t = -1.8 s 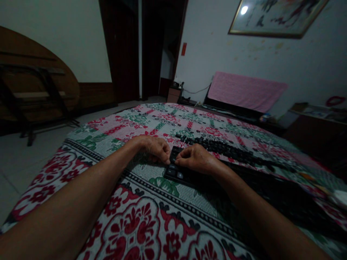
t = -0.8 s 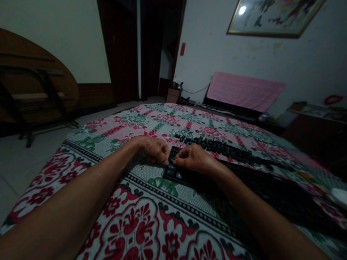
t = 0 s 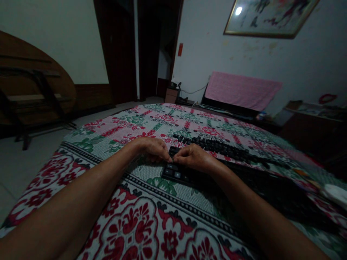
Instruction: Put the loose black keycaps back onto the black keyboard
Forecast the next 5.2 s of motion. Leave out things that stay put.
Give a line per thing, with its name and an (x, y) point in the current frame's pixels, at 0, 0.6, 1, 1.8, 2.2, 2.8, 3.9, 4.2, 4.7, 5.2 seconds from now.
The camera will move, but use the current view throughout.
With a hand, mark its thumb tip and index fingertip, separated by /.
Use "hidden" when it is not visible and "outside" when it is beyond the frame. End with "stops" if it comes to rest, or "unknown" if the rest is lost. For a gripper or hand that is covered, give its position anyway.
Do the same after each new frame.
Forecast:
black keycap: hidden hidden (177, 136) (179, 136) (181, 138) (180, 137) (183, 163) stops
left hand: (172, 162)/(163, 162) (170, 158)/(162, 157) (175, 141)/(174, 142) (181, 140)/(179, 138) (180, 142)/(180, 138) (180, 139)/(178, 140) (181, 166)/(180, 163) stops
right hand: (176, 161)/(175, 164) (177, 160)/(177, 165) (204, 143)/(202, 142) (201, 148)/(198, 151) (201, 148)/(197, 150) (201, 148)/(198, 150) (197, 150)/(193, 149) (185, 160)/(190, 167) (184, 162)/(188, 166) (183, 163)/(188, 166)

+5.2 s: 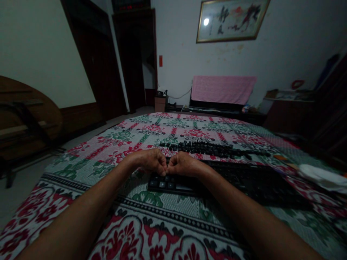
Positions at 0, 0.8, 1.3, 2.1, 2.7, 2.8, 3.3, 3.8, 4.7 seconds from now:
black keycap: hidden hidden hidden (170, 149) (171, 154) (171, 154) (170, 170) (171, 172) (170, 173)
left hand: (163, 175)/(164, 173) (169, 150)/(168, 150) (169, 150)/(166, 151) (170, 148)/(166, 151) (172, 155)/(167, 158) (171, 157)/(167, 159) (169, 167)/(166, 168) (170, 171)/(165, 171) (170, 172)/(167, 172)
right hand: (166, 172)/(173, 174) (182, 154)/(181, 157) (182, 155)/(181, 157) (173, 153)/(173, 151) (174, 157)/(172, 156) (172, 159)/(173, 159) (174, 173)/(174, 171) stops

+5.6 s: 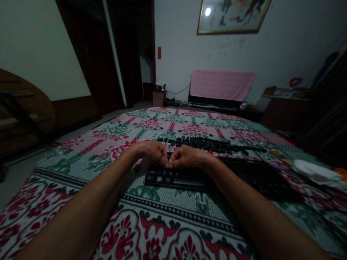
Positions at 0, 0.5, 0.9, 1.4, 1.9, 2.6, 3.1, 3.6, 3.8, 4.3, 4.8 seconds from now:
black keycap: hidden hidden hidden hidden hidden (170, 142) (173, 142) (177, 153) (175, 154) (173, 156) (175, 160)
left hand: (169, 168)/(164, 167) (169, 168)/(164, 167) (168, 169)/(164, 167) (169, 155)/(168, 157) (168, 151)/(166, 153) (166, 145)/(165, 148) (166, 146)/(166, 148) (175, 155)/(173, 157) (177, 153)/(172, 157) (173, 154)/(168, 158) (173, 159)/(168, 162)
right hand: (170, 167)/(172, 168) (170, 168)/(173, 169) (171, 168)/(174, 169) (173, 166)/(173, 168) (178, 146)/(175, 144) (175, 145)/(173, 144) (175, 145)/(175, 146) (179, 155)/(177, 153) (178, 156)/(177, 154) (176, 159)/(174, 155) (178, 164)/(179, 165)

